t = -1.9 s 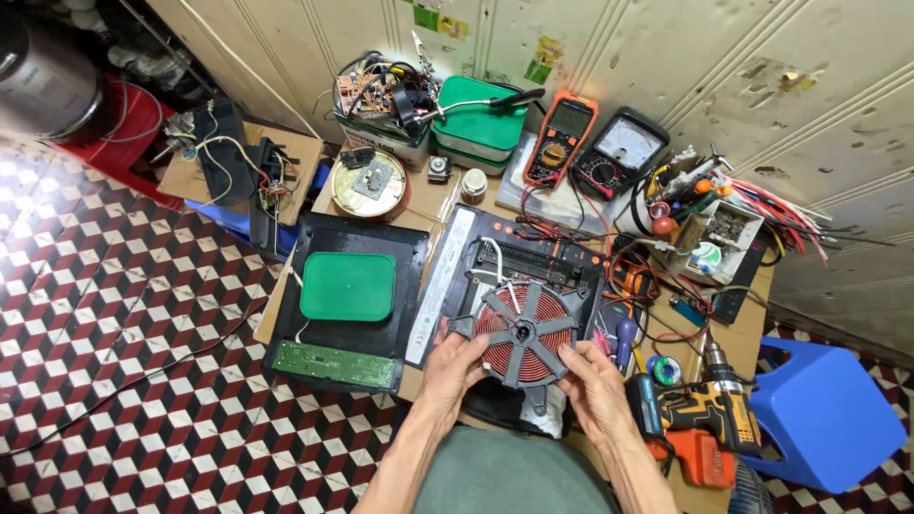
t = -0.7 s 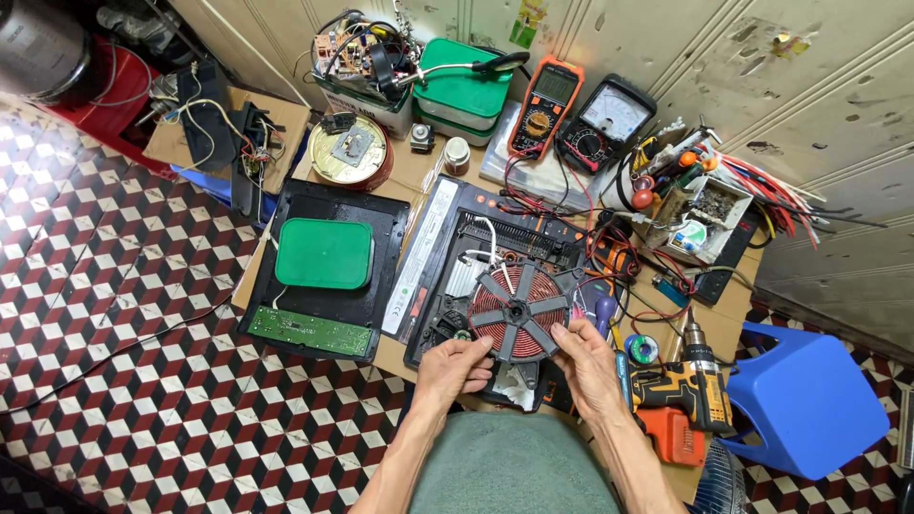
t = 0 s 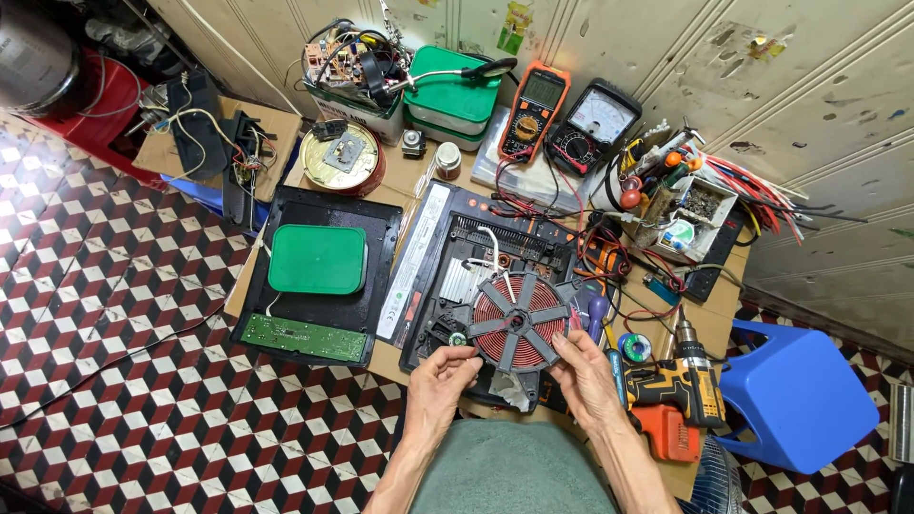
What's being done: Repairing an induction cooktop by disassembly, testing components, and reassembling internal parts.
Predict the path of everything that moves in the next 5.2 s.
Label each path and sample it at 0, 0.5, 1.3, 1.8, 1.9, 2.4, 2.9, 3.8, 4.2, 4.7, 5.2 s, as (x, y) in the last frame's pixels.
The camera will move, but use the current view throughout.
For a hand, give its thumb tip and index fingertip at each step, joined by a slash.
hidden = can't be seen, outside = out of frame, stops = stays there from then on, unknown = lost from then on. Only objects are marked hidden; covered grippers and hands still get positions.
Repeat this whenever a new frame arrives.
copper induction coil in black frame: (517, 321) (515, 324) (508, 331) (500, 349) (496, 349) (491, 348) (484, 349) (484, 356) (483, 359) stops
left hand: (476, 362)/(475, 353) (481, 363)/(478, 351) (416, 316)/(423, 315) (442, 319)/(452, 318) (437, 321)/(449, 320) (429, 323)/(439, 323) (428, 318)/(427, 320) (435, 323)/(436, 319) (435, 328)/(439, 321) (424, 327)/(429, 323) (424, 329)/(432, 322)
right hand: (561, 338)/(559, 338) (559, 342)/(558, 341) (554, 346)/(555, 346) (550, 341)/(552, 342) (547, 339)/(547, 340) (542, 332)/(542, 331) (532, 335)/(533, 334) (522, 345)/(518, 340) (525, 346)/(521, 343) stops

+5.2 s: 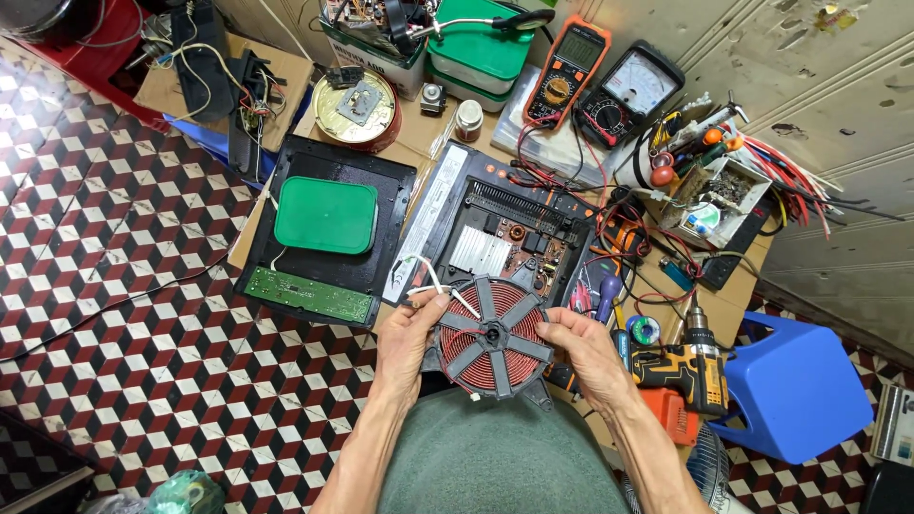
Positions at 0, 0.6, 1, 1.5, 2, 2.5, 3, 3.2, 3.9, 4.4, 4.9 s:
copper induction coil in black frame: (493, 336) (507, 279) (488, 285) (510, 297) (522, 298) (509, 302) (490, 298) (485, 300) (488, 301) stops
left hand: (440, 300)/(448, 294) (507, 320)/(502, 327) (466, 310)/(480, 305) (491, 319)/(497, 307) (480, 305)/(483, 300) (467, 305)/(469, 303) (446, 297)/(453, 280) (450, 302)/(460, 295) (444, 304)/(452, 290) (451, 309)/(459, 295) (455, 312)/(461, 303)
right hand: (544, 326)/(533, 325) (511, 327)/(516, 308) (598, 288)/(594, 272) (558, 304)/(556, 284) (564, 304)/(560, 289) (554, 310)/(548, 299) stops

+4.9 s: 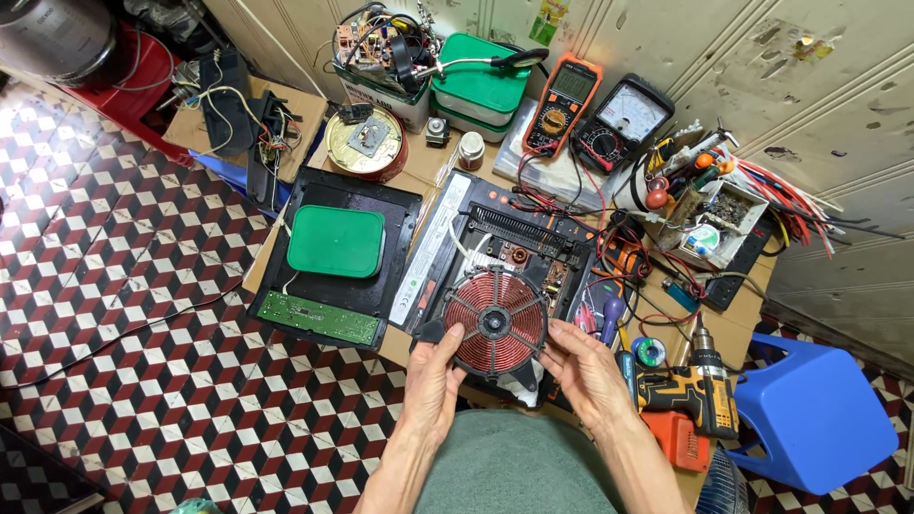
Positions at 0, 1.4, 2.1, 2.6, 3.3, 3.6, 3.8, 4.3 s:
copper induction coil in black frame: (494, 321) (484, 306) (474, 324) (447, 325) (459, 340) (464, 332) (468, 324) (488, 311)
left hand: (457, 329)/(464, 321) (450, 302)/(461, 297) (446, 322)/(457, 315) (435, 341)/(448, 329) (438, 351)/(441, 349) (442, 342)/(446, 337) (444, 331)/(450, 327) (462, 313)/(465, 309)
right hand: (558, 329)/(548, 322) (577, 301)/(551, 296) (536, 334)/(525, 318) (540, 366)/(525, 335) (527, 373)/(524, 367) (526, 357)/(520, 356) (532, 355)/(521, 355) (537, 339)/(533, 337)

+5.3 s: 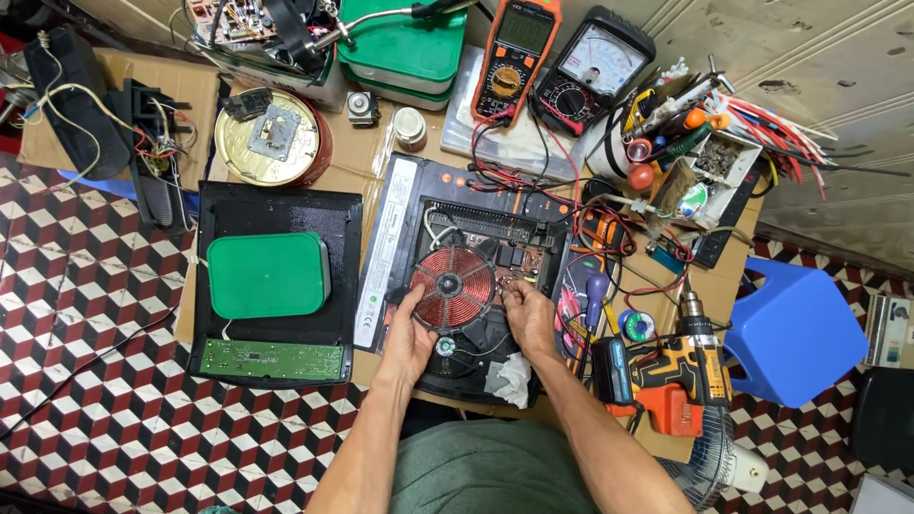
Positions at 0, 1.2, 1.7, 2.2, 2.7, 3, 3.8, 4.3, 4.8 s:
copper induction coil in black frame: (450, 286) (451, 287) (456, 286) (450, 294) (475, 297) (480, 286) stops
left hand: (421, 289)/(427, 280) (423, 289)/(430, 283) (425, 287)/(435, 281) (422, 297)/(427, 304) (445, 305)/(452, 310) (444, 298)/(447, 301) (403, 305)/(399, 290) (417, 301)/(417, 287) (419, 300)/(416, 289)
right hand: (505, 292)/(507, 291) (503, 295)/(507, 289) (506, 297)/(506, 293) (512, 303)/(509, 293) (504, 327)/(517, 311) (507, 317)/(526, 303) (522, 320)/(529, 307) (520, 334)/(518, 328) (516, 335)/(515, 324)

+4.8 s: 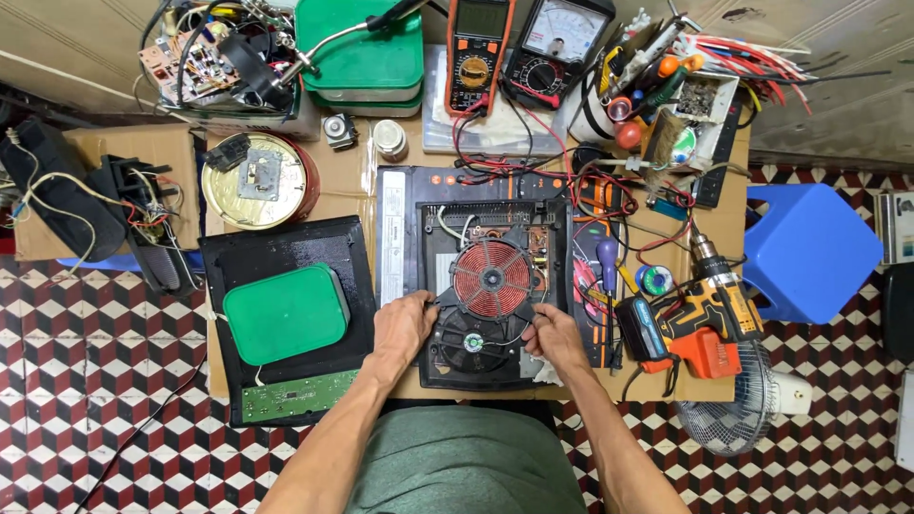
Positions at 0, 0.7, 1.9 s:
left hand: (436, 307)/(430, 297) (441, 312)/(433, 302) (452, 230)/(451, 222)
right hand: (537, 317)/(534, 307) (543, 319)/(539, 313) (691, 334)/(694, 330)

